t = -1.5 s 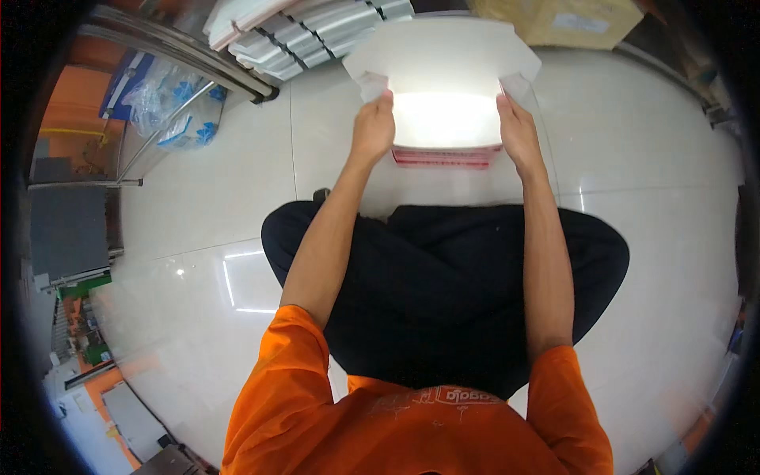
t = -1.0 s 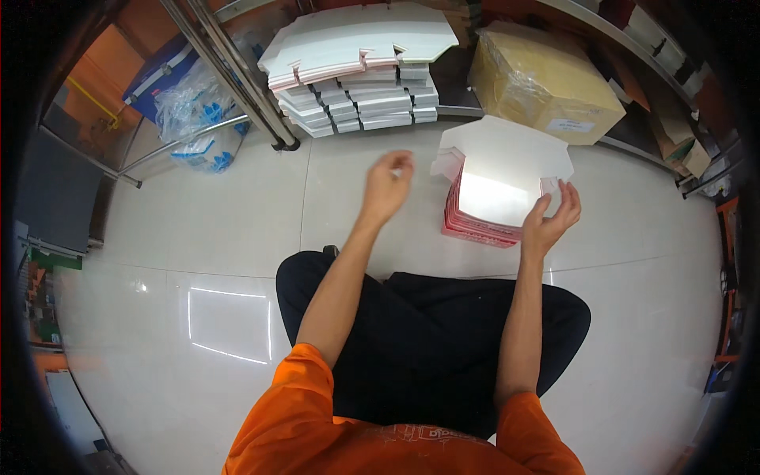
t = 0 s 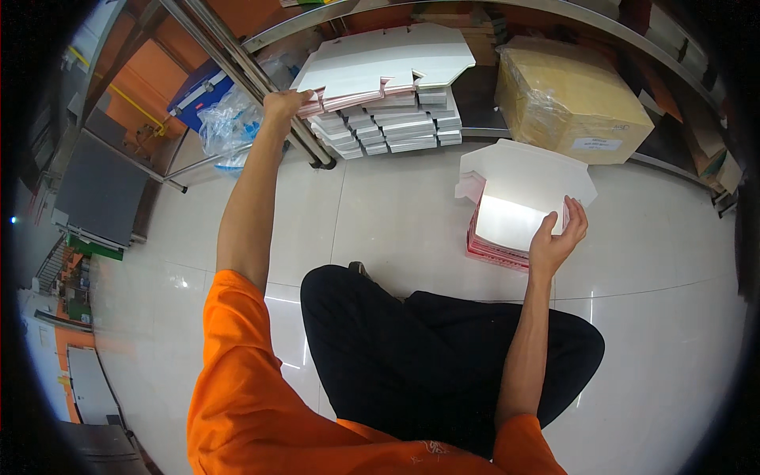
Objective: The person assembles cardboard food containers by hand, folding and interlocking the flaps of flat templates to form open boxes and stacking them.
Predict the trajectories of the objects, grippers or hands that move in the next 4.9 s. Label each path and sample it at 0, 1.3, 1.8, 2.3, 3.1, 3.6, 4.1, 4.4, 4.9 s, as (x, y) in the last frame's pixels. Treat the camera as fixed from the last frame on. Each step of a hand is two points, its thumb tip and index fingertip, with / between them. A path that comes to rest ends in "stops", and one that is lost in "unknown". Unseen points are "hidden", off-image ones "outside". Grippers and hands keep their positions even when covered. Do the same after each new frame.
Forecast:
bunch of flat cardboard box templates: (386, 59) (388, 58) (391, 58) (390, 60) (365, 94) (366, 271) (364, 281) (362, 284) (363, 288)
left hand: (309, 88)/(299, 93) (314, 88)/(300, 94) (320, 82)/(320, 88) (311, 81)/(316, 87) (276, 138)/(278, 120) (293, 307)/(293, 289) (295, 300)/(290, 288) stops
right hand: (553, 212)/(567, 194) (550, 210)/(563, 194) (550, 210)/(564, 194) (551, 209)/(562, 195) (544, 206)/(552, 187) (449, 250)/(448, 225) (431, 258)/(434, 246) (428, 261)/(428, 250) (428, 268)/(428, 252)

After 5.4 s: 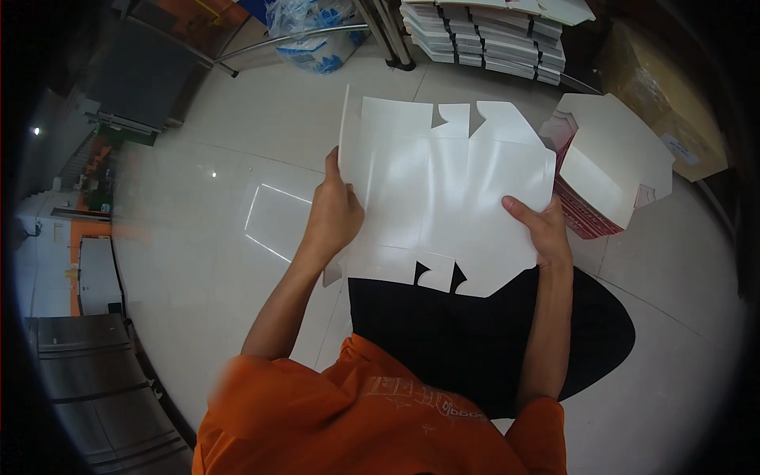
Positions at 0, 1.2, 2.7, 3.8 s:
bunch of flat cardboard box templates: (437, 198) (420, 202) (384, 232) (314, 259)
left hand: (358, 188)/(342, 150) (368, 178)/(361, 167) (320, 181)/(355, 165) (312, 166)/(346, 151)
right hand: (507, 198)/(511, 177) (484, 199)/(483, 184) (463, 240)/(461, 225) (415, 314)/(386, 268)

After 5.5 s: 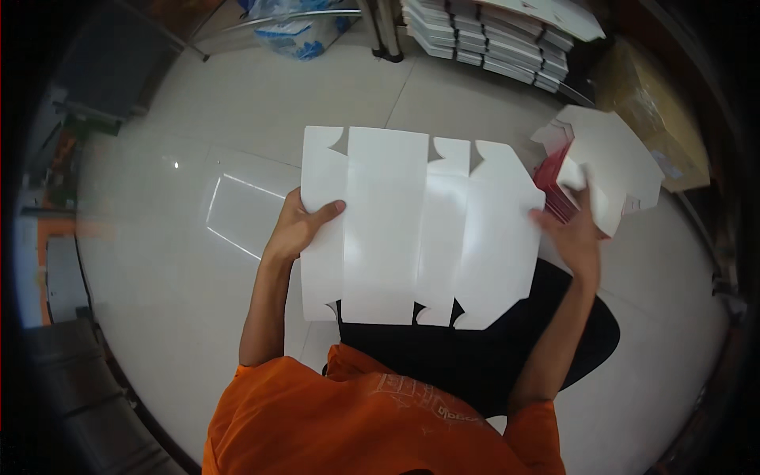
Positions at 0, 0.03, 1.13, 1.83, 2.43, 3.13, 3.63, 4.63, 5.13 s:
bunch of flat cardboard box templates: (413, 228) (416, 226) (413, 238) (422, 239) (438, 194) (414, 217) (413, 220) (393, 230) (392, 237)
left hand: (342, 197)/(336, 185) (343, 199)/(338, 186) (365, 140)/(375, 148) (375, 179)/(370, 171) (316, 253)/(345, 208) (354, 189)/(349, 186) (358, 197)/(351, 189) (351, 216)/(343, 206) (340, 214)/(329, 204)
right hand: (524, 207)/(547, 167) (531, 191)/(561, 151) (413, 180)/(413, 147) (414, 187)/(419, 160) (476, 138)/(477, 123) (472, 174)/(477, 162) (470, 177)/(471, 171) (438, 169)/(442, 166) (437, 214)/(436, 211)

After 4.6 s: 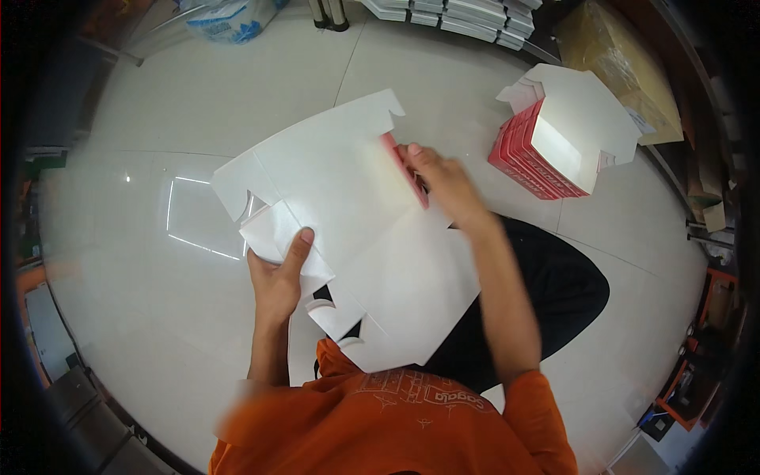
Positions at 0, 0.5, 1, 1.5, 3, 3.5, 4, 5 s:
bunch of flat cardboard box templates: (356, 232) (356, 238) (362, 248) (364, 253) (375, 253) (380, 257) (374, 256) (365, 259)
left hand: (305, 227)/(294, 213) (292, 223)/(278, 210) (294, 225)/(285, 212) (294, 224)/(282, 215) (313, 209)/(318, 212) (261, 204)/(274, 171) (279, 168)/(276, 158) (398, 143)/(409, 137)
right hand: (400, 153)/(402, 145) (405, 205)/(401, 200) (420, 208)/(415, 175) (427, 197)/(422, 186) (432, 216)/(428, 183) (461, 168)/(451, 154) (443, 160)/(451, 151) (415, 165)/(425, 159)

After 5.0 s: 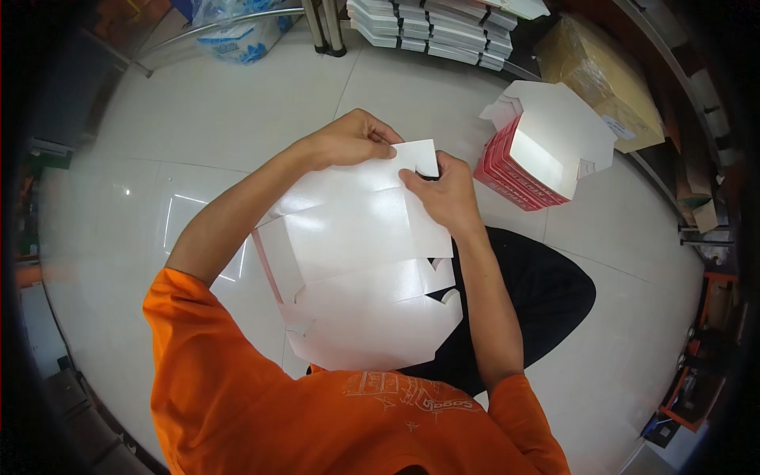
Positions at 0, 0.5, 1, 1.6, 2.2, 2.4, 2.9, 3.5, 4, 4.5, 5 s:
left hand: (390, 152)/(399, 148) (384, 152)/(401, 149) (378, 153)/(394, 152) (396, 155)/(404, 150) (398, 163)/(410, 161) (394, 166)/(407, 165) (376, 162)/(404, 155) (389, 162)/(399, 148) (395, 158)/(395, 141) (254, 204)/(255, 201) (274, 195)/(264, 194)
right hand: (404, 171)/(413, 168) (404, 170)/(406, 173) (422, 164)/(411, 169) (415, 185)/(411, 188) (409, 191)/(407, 186) (411, 188)/(407, 184) (391, 183)/(394, 184) (386, 180)/(392, 182) (389, 187)/(391, 179) (399, 183)/(400, 148) (405, 180)/(410, 159)

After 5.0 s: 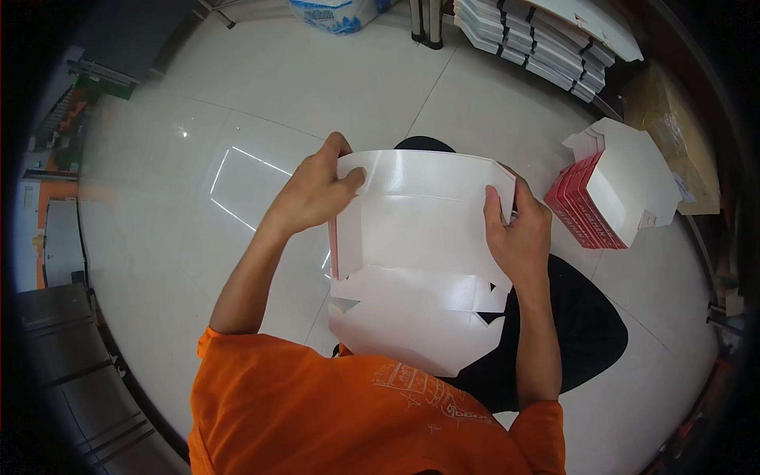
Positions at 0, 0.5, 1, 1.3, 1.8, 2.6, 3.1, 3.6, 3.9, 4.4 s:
left hand: (353, 169)/(340, 166) (367, 166)/(368, 155) (359, 172)/(378, 168) (380, 161)/(382, 158) (402, 167)/(389, 168) (369, 171)/(366, 162) (344, 283)/(341, 268) (346, 285)/(342, 269) stops
right hand: (491, 188)/(499, 168) (387, 167)/(391, 140) (380, 158)/(381, 151) (386, 156)/(385, 145) (421, 181)/(416, 164) (479, 303)/(486, 291) (469, 303)/(478, 309) (460, 303)/(469, 301) (472, 300)/(483, 279) (480, 285)/(485, 279)

